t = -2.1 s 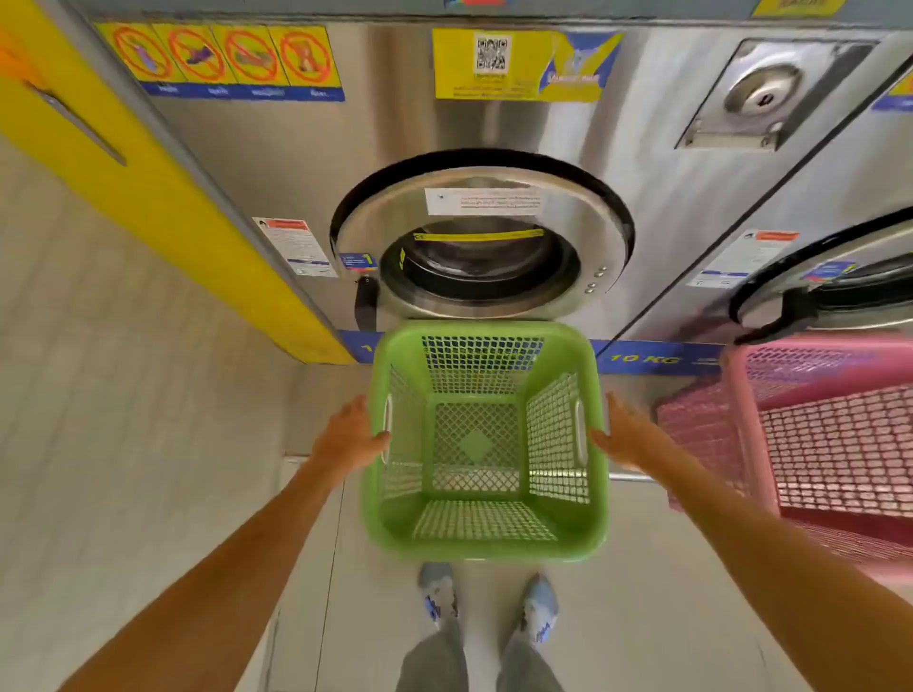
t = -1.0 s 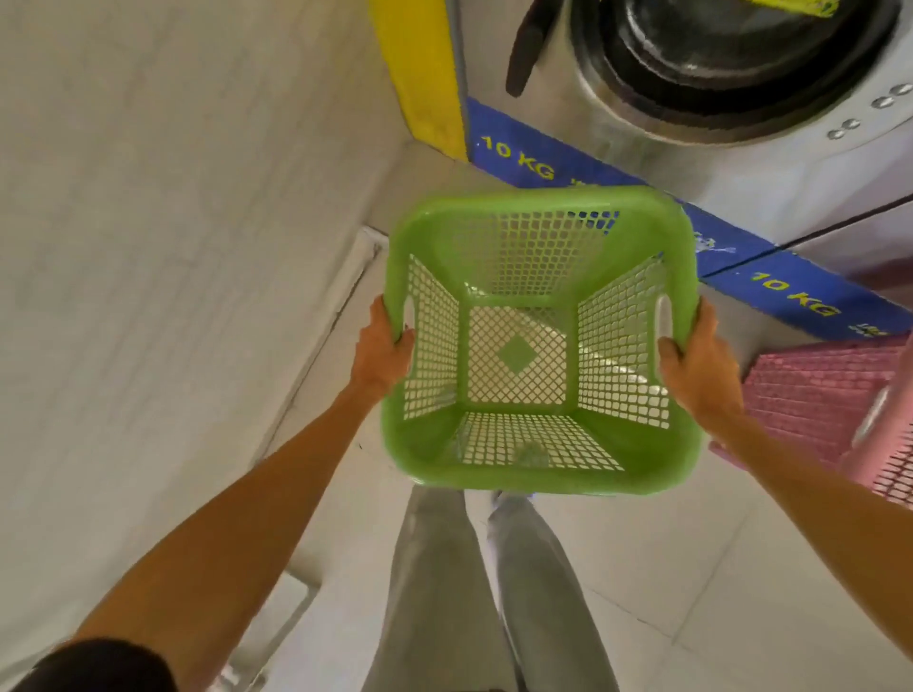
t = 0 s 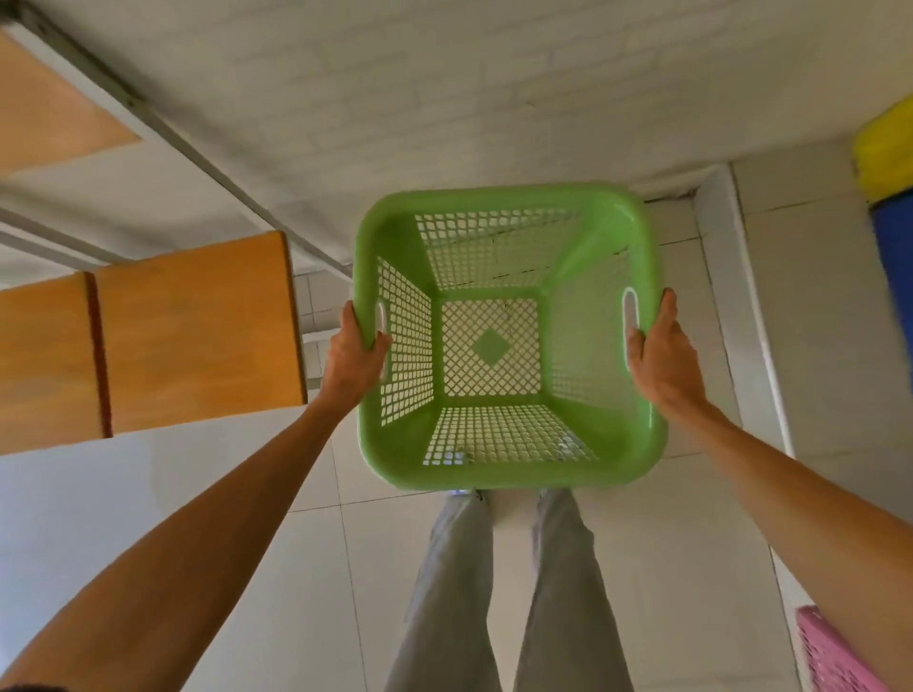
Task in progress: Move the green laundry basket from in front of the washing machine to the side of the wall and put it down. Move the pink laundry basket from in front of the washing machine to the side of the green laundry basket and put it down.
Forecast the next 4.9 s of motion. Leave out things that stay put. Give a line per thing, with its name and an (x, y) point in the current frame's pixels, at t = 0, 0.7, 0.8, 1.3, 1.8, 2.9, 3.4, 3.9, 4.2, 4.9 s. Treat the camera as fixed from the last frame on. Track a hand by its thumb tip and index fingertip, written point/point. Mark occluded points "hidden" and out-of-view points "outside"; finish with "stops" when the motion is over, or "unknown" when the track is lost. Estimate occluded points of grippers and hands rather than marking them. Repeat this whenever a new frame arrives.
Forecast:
green laundry basket: (505, 338) (445, 318) (441, 318) (442, 320) (393, 320) stops
left hand: (383, 330)/(362, 305) (340, 329)/(321, 309) (337, 326)/(317, 307) (335, 330)/(315, 313) (346, 324)/(299, 294) outside outside outside outside outside
right hand: (633, 326)/(670, 289) (524, 299)/(546, 265) (517, 298)/(540, 264) (509, 298)/(531, 265) (500, 311)/(529, 264) outside outside outside outside outside

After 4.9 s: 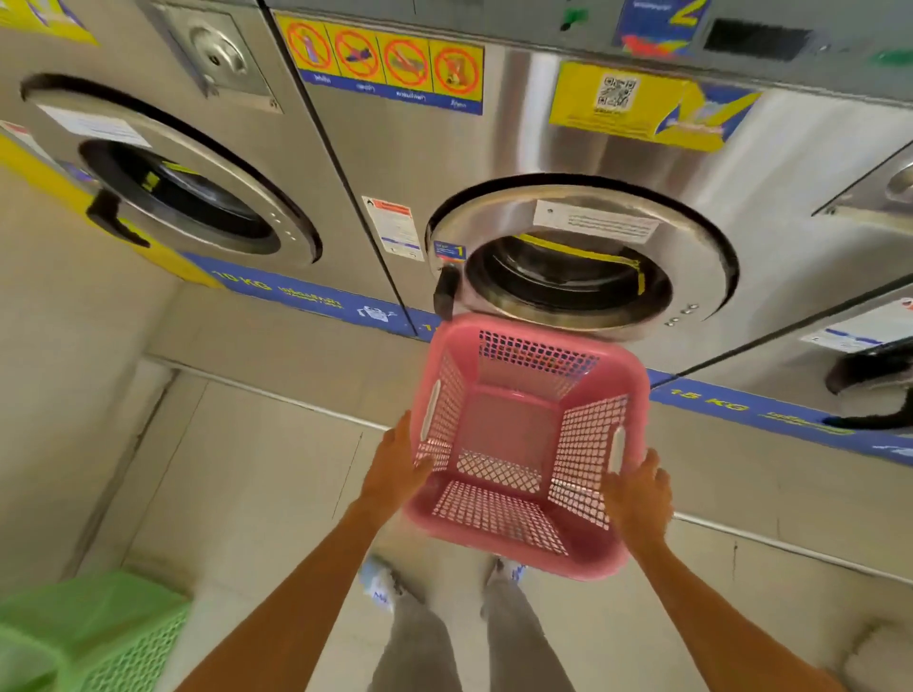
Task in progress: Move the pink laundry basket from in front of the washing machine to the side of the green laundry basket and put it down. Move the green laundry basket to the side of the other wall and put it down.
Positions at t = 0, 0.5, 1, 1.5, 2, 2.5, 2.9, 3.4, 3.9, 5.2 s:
pink laundry basket: (522, 444) (520, 436) (436, 502) (235, 556) (98, 537) (80, 491) (81, 478) (76, 475) stops
left hand: (432, 458)/(404, 414) (424, 432)/(409, 400) (334, 532)/(309, 508) (132, 652)/(95, 638) (35, 644)/outside (45, 576)/outside (49, 560)/(6, 574) (57, 555)/(8, 574) outside outside
right hand: (609, 480)/(647, 459) (618, 483)/(648, 457) (544, 502)/(560, 468) (344, 485)/(343, 445) (170, 444)/(158, 417) (131, 410)/(118, 393) (130, 402)/(121, 380) (128, 402)/(111, 379) (22, 459)/(17, 418) outside

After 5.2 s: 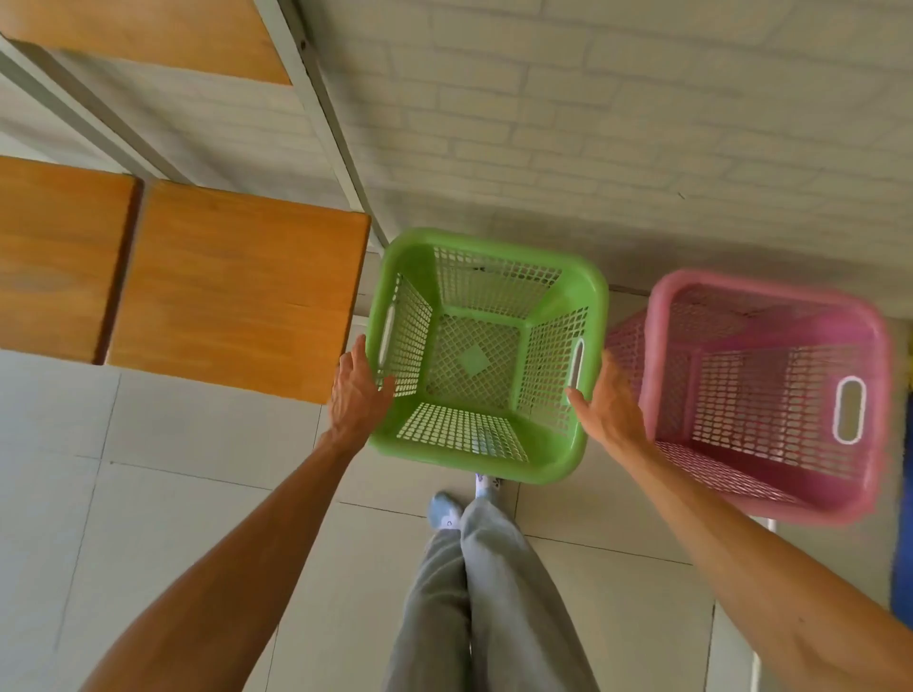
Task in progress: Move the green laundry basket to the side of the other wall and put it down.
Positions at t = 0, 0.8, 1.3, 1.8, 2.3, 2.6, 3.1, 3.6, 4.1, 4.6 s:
green laundry basket: (484, 355) (496, 348) (496, 361) outside outside outside outside outside outside outside
left hand: (393, 377)/(358, 338) (387, 340)/(363, 297) (227, 345)/(152, 250) outside unknown
right hand: (568, 388)/(607, 350) (604, 357)/(631, 316) (763, 314)/(813, 195) (409, 163)/outside unknown

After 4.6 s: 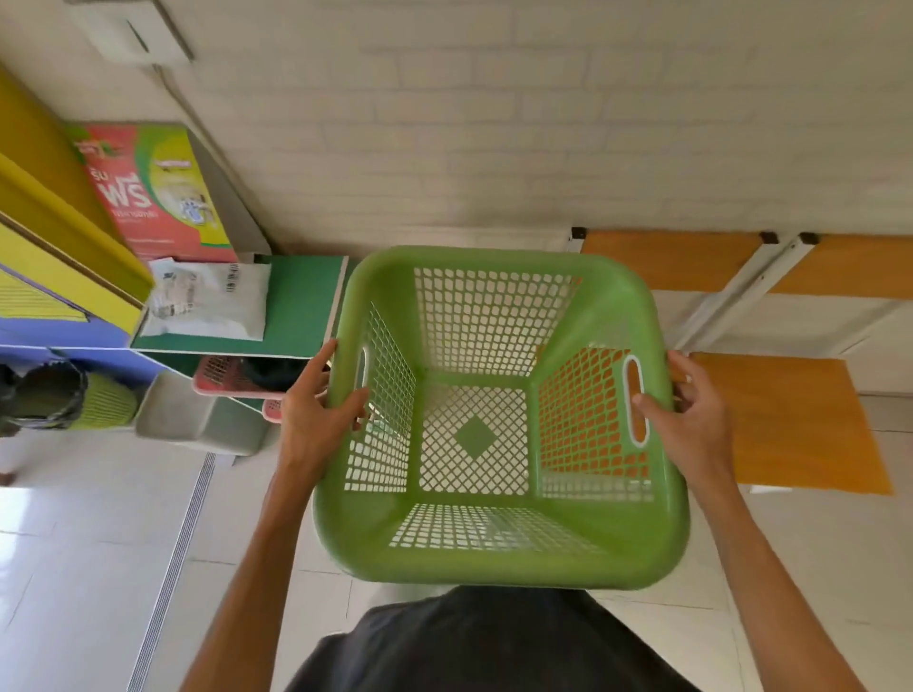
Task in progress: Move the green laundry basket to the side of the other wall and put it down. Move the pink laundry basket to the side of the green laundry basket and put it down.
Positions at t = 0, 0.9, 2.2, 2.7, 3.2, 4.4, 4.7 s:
green laundry basket: (496, 419) (458, 368) (452, 386) (465, 379) (465, 379) (465, 379) hidden
left hand: (367, 392)/(333, 339) (380, 372)/(374, 340) (389, 402)/(385, 377) (418, 400)/(400, 374) (427, 376)/(417, 340) outside outside
right hand: (632, 400)/(662, 352) (538, 386)/(552, 350) (520, 399)/(525, 374) (509, 408)/(518, 385) (502, 359)/(514, 362) outside outside

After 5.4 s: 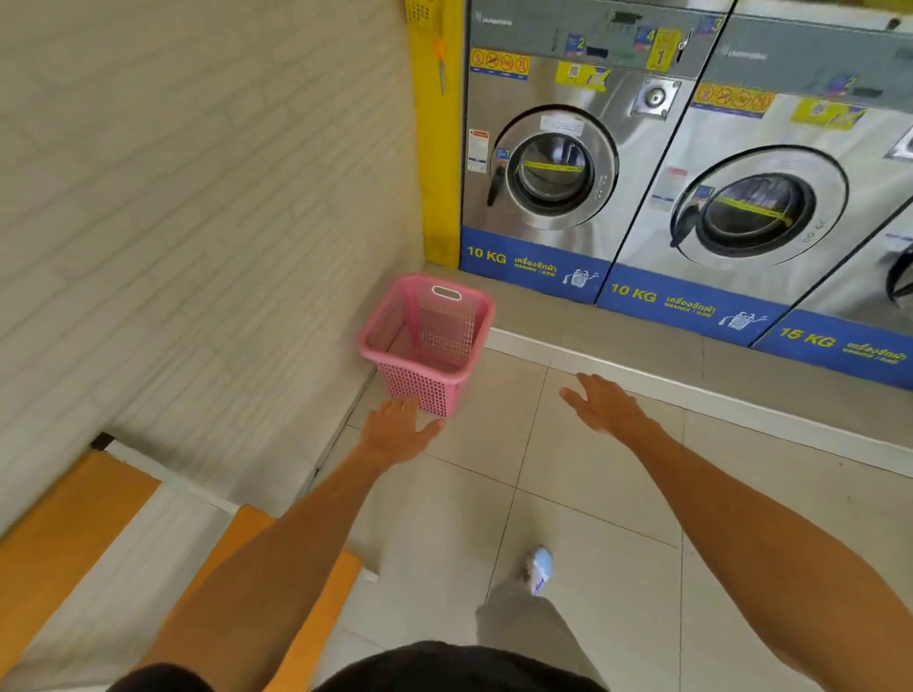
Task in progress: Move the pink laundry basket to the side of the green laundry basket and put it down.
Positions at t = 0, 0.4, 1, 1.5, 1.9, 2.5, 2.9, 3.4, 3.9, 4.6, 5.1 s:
pink laundry basket: (427, 342) (427, 342) (427, 342) (427, 342) (427, 342) (430, 342) (433, 327) (442, 279) (471, 303) (488, 493) outside
left hand: (439, 421)/(413, 403) (471, 348)/(443, 337) (456, 290)/(426, 297) (446, 289)/(421, 307) (440, 313)/(421, 325) (410, 356)/(385, 362) (409, 341)/(381, 341) (438, 286)/(399, 280) (491, 340)/(470, 367) (612, 635)/outside outside
right hand: (565, 390)/(582, 374) (574, 295)/(582, 282) (502, 253)/(506, 257) (470, 253)/(468, 255) (461, 274)/(452, 269) (447, 292)/(434, 278) (446, 270)/(430, 256) (443, 202)/(421, 188) (434, 185)/(414, 190) (409, 360)/(372, 363) outside

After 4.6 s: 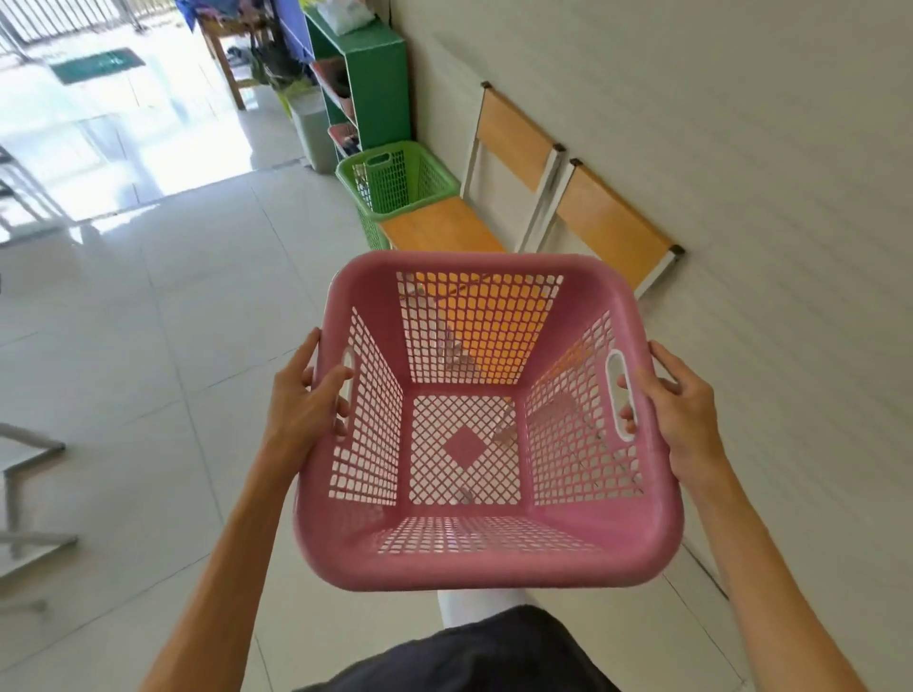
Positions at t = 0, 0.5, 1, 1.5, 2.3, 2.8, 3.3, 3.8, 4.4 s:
pink laundry basket: (484, 424) (397, 252) (325, 156) (300, 93) (333, 41) (343, 23) (375, 91) (390, 145) (398, 171)
left hand: (347, 371)/(319, 327) (274, 218)/(241, 189) (223, 119)/(198, 97) (224, 44)/(213, 21) (300, 0)/outside outside (348, 53)/(362, 36) (363, 108)/(375, 95) (374, 136)/(387, 125)
right hand: (633, 358)/(646, 334) (497, 177)/(504, 161) (405, 98)/(420, 85) (376, 65)/(398, 58) (378, 32)/(397, 33) (367, 25)/(380, 13) (397, 103)/(414, 108) (411, 161)/(432, 161) (414, 189)/(435, 183)

